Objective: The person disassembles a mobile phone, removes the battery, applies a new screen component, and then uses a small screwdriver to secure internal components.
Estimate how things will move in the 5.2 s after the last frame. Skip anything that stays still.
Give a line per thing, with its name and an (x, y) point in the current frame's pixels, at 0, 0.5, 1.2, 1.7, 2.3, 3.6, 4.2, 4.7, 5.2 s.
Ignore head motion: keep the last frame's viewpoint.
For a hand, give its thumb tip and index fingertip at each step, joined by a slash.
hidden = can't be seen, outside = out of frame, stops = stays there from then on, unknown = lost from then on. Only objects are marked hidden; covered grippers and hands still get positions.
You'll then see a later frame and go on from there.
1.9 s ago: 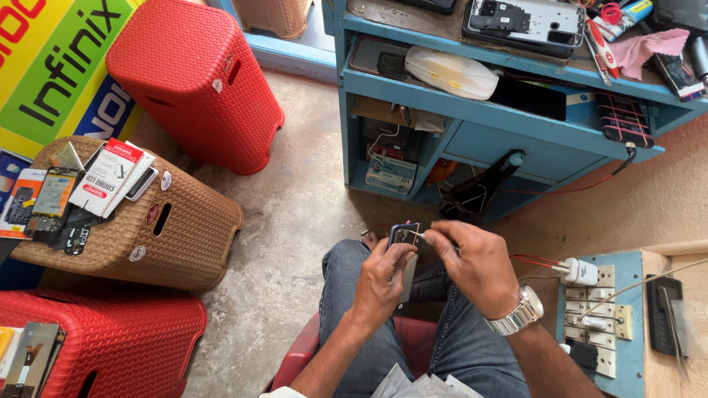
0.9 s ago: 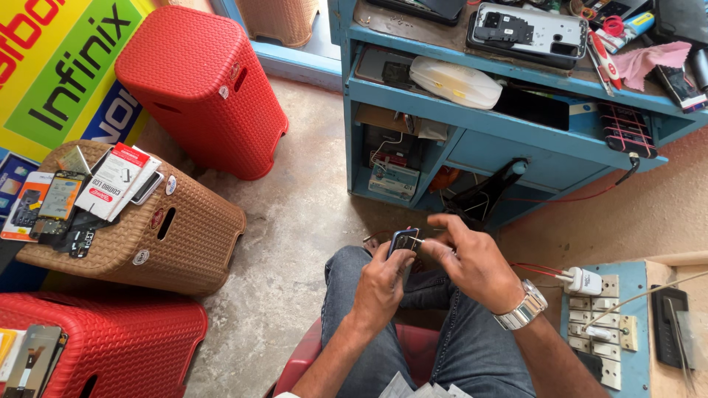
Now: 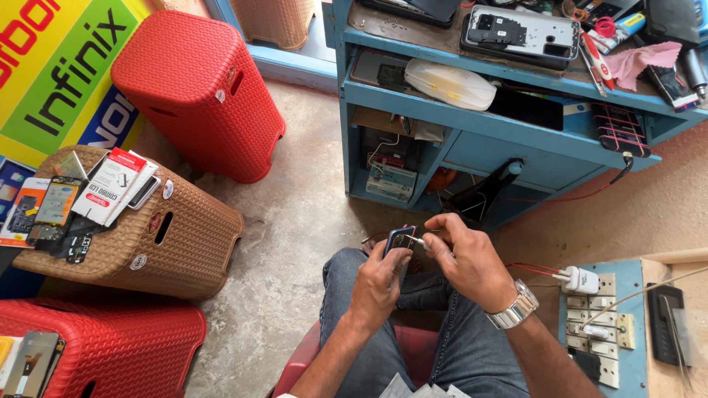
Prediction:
opened smartphone with rubber band: (400, 251) (399, 250) (401, 272) (397, 270) (396, 272) (395, 251) (397, 251) stops
left hand: (405, 259)/(409, 250) (403, 257)/(407, 248) (391, 244)/(400, 237) (396, 249)/(401, 241) (400, 251)/(404, 243) (396, 257)/(406, 240) (400, 256)/(409, 243) stops
right hand: (425, 243)/(431, 223) (422, 242)/(430, 224) (426, 257)/(431, 243) (422, 259)/(426, 244) (422, 257)/(426, 244) (426, 241)/(433, 226) (430, 238)/(432, 231) stops

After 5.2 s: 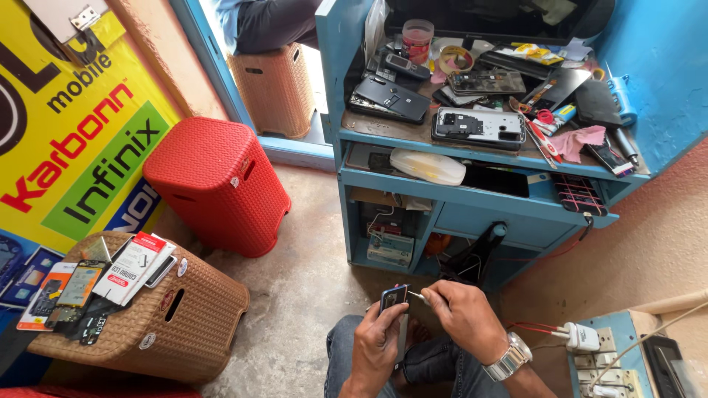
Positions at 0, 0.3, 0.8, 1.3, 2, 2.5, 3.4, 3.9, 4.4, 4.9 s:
opened smartphone with rubber band: (396, 310) (395, 306) (393, 307) (389, 333) (390, 331) (384, 327) (396, 335) (392, 332) (392, 330) (391, 318)
small silver screwdriver: (431, 301) (433, 300) (428, 299) (431, 284) (414, 131) (428, 190) (427, 329) (440, 326) (436, 325) (426, 323)
left hand: (399, 317)/(406, 303) (398, 317)/(406, 303) (396, 313)/(404, 299) (386, 310)/(389, 300) (383, 316)/(385, 298) (380, 316)/(385, 304) (392, 319)/(399, 317) (396, 323)/(398, 308) stops
right hand: (424, 299)/(426, 292) (423, 297)/(426, 288) (422, 293)/(427, 279) (434, 285)/(440, 278) (402, 130)/(407, 123) (420, 196)/(422, 186) (420, 337)/(418, 318) (433, 331)/(430, 316) (426, 329)/(425, 313) (417, 324)/(422, 311)

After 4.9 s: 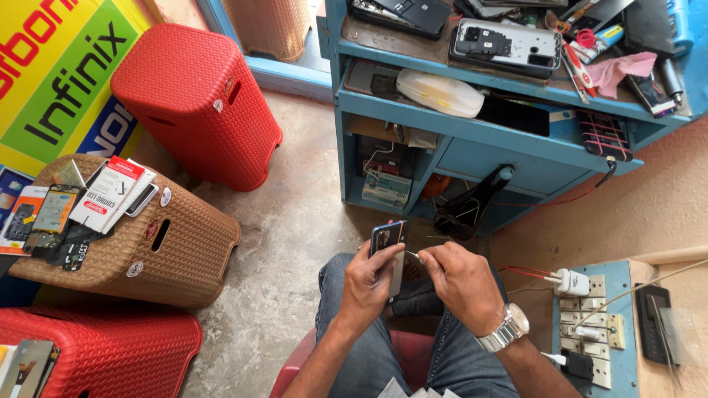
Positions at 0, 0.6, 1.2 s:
right hand: (419, 260)/(425, 248) (411, 256)/(417, 242) (413, 250)/(418, 226)

